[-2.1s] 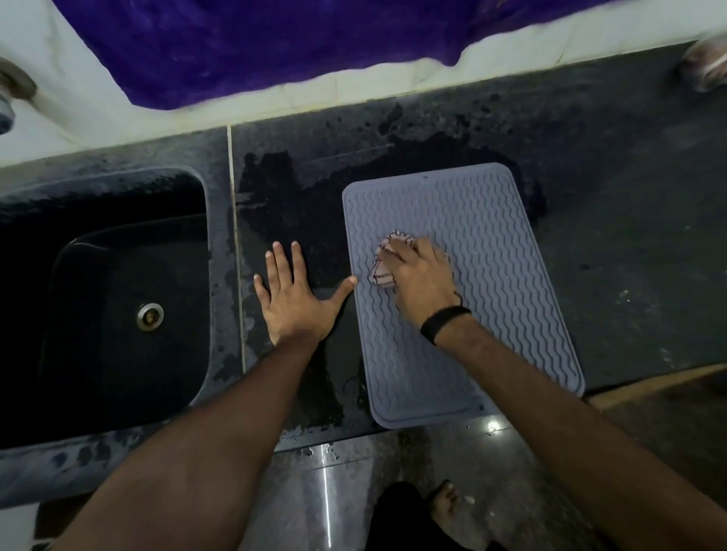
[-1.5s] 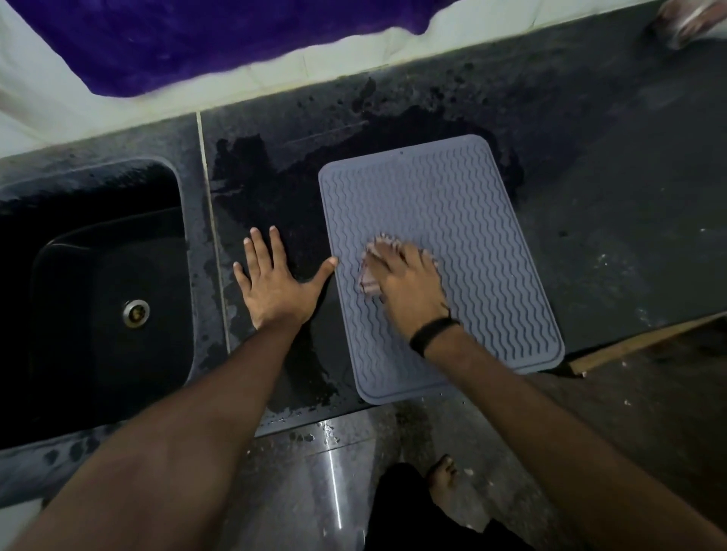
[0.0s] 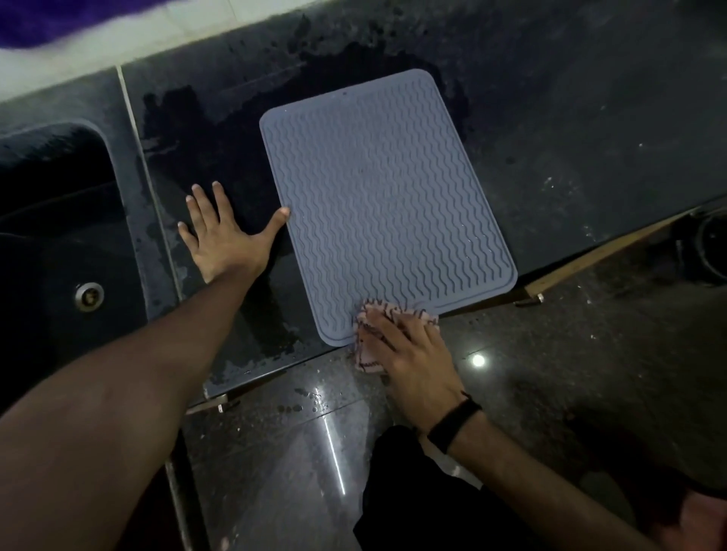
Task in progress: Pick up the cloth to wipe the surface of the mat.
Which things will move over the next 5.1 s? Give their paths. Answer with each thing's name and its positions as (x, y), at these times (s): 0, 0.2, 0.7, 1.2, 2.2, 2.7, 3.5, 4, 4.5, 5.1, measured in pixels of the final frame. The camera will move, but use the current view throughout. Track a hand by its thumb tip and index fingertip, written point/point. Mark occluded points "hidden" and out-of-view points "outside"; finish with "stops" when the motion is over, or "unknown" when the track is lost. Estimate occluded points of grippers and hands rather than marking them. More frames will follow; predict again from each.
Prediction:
checkered cloth: (389, 333) (401, 297) (424, 325) (397, 293) (367, 206) (361, 203) (327, 119) (271, 126) (325, 95) (352, 95)
right hand: (402, 368)/(368, 329) (415, 319)/(392, 284) (439, 350)/(414, 317) (413, 324)/(390, 287) (376, 226)/(361, 197) (367, 226)/(354, 192) (336, 135)/(323, 105) (269, 125)/(264, 116) (332, 112)/(330, 90) (351, 112)/(349, 86)

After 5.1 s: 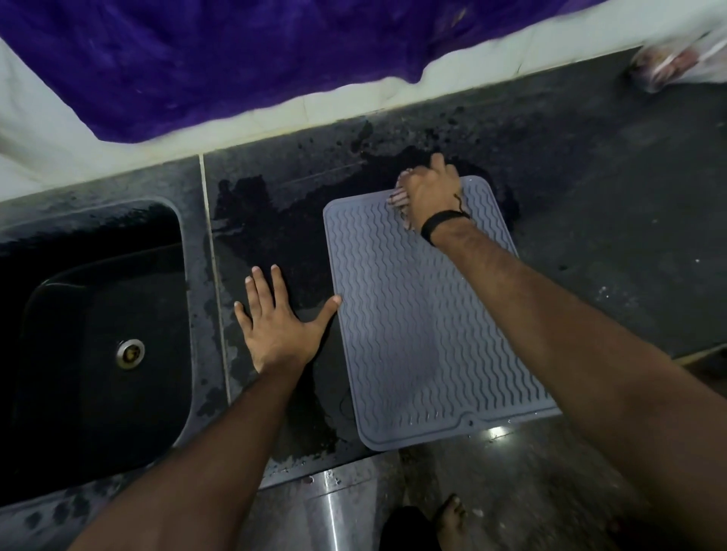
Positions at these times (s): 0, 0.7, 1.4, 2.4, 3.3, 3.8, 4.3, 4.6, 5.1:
checkered cloth: (409, 195) (433, 191) (382, 202) (363, 212) (427, 200) (441, 193) (483, 190) (417, 202) (353, 222)
right hand: (407, 210)/(407, 187) (437, 208)/(436, 185) (389, 215)/(391, 188) (371, 218)/(360, 197) (435, 219)/(421, 187) (450, 207)/(438, 182) (498, 183)/(491, 177) (420, 214)/(420, 192) (362, 220)/(352, 205)

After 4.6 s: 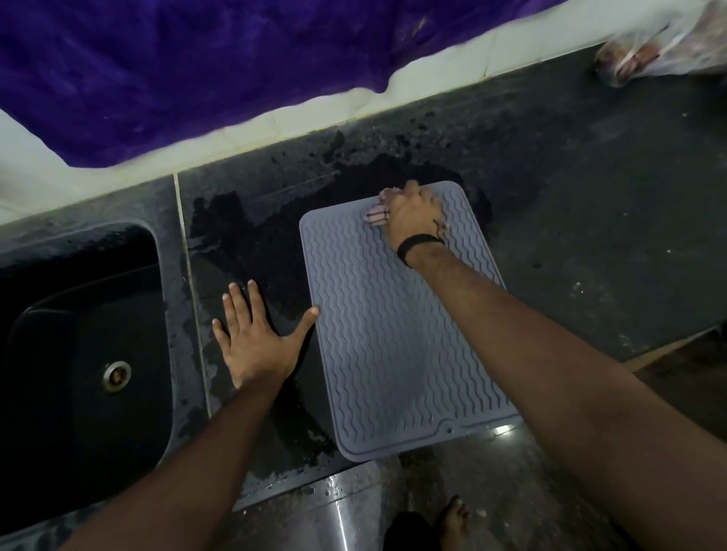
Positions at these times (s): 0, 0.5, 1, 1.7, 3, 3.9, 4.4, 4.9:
checkered cloth: (389, 209) (327, 233) (401, 207) (393, 283) (394, 332) (408, 391) (414, 433) (396, 409)
left hand: (312, 307)/(243, 281) (312, 307)/(243, 281) (312, 307)/(242, 281) (312, 308)/(243, 283) (311, 308)/(244, 284) (307, 308)/(245, 287) (308, 309)/(247, 289) (322, 375)/(250, 353)
right hand: (392, 222)/(391, 199) (335, 230)/(325, 216) (406, 218)/(406, 194) (403, 310)/(389, 268) (404, 360)/(392, 317) (424, 423)/(402, 374) (434, 470)/(404, 417) (419, 439)/(389, 388)

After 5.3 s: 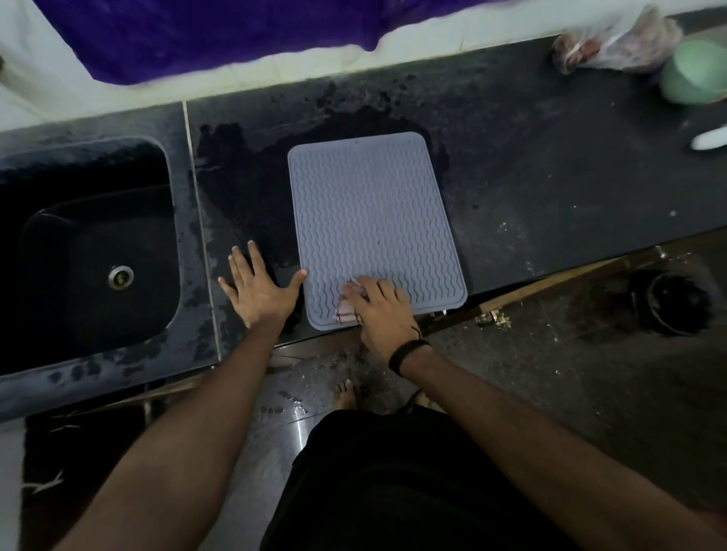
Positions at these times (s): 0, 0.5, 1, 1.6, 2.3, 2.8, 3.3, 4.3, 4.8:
checkered cloth: (353, 303) (374, 323) (377, 280) (381, 265) (393, 293) (379, 291) (395, 264) (424, 310) (435, 283)
left hand: (306, 270)/(248, 246) (303, 270)/(272, 246) (301, 274)/(290, 252) (302, 277)/(290, 248) (340, 268)/(326, 243) (341, 267)/(327, 242) (364, 269)/(327, 242) (362, 269)/(349, 238) (385, 277)/(350, 239)
right hand: (371, 329)/(350, 293) (385, 351)/(368, 315) (387, 302)/(373, 273) (390, 287)/(376, 257) (399, 311)/(386, 283) (393, 319)/(373, 287) (403, 283)/(392, 256) (435, 335)/(418, 309) (445, 309)/(430, 279)

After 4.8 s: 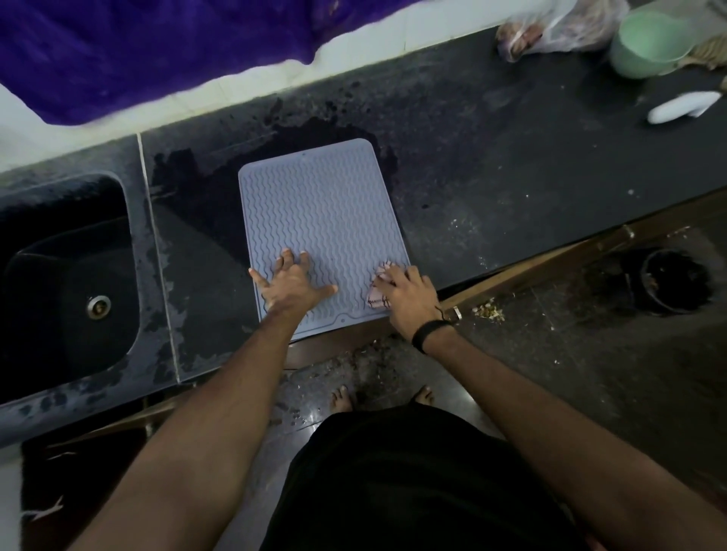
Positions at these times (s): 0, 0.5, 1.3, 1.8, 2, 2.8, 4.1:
checkered cloth: (385, 286) (354, 276) (383, 263) (363, 292) (347, 302) (352, 268) (327, 243)
left hand: (336, 285)/(301, 251) (334, 286)/(303, 250) (337, 285)/(313, 240) (338, 286)/(316, 236) (339, 288)/(315, 236) (333, 281)/(308, 228) (331, 282)/(308, 227)
right hand: (397, 312)/(380, 283) (366, 299)/(349, 273) (392, 284)/(380, 256) (371, 313)/(362, 285) (355, 323)/(343, 298) (359, 279)/(347, 259) (334, 261)/(326, 236)

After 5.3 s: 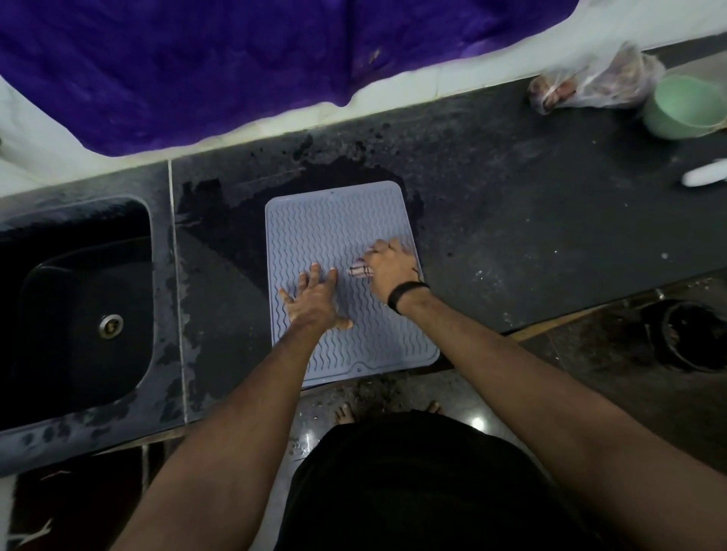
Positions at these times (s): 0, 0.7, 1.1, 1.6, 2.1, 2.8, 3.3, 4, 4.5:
checkered cloth: (367, 265) (341, 238) (352, 271) (353, 233) (350, 210) (354, 210) (372, 203) (385, 205) (368, 189)
left hand: (350, 326)/(331, 266) (338, 304)/(318, 252) (334, 304)/(316, 239) stops
right hand: (375, 279)/(369, 259) (343, 258)/(340, 233) (355, 288)/(345, 269) (358, 250)/(347, 226) (358, 225)/(350, 207) (354, 227)/(348, 211) (372, 215)/(365, 200) (387, 216)/(383, 196) (366, 195)/(378, 188)

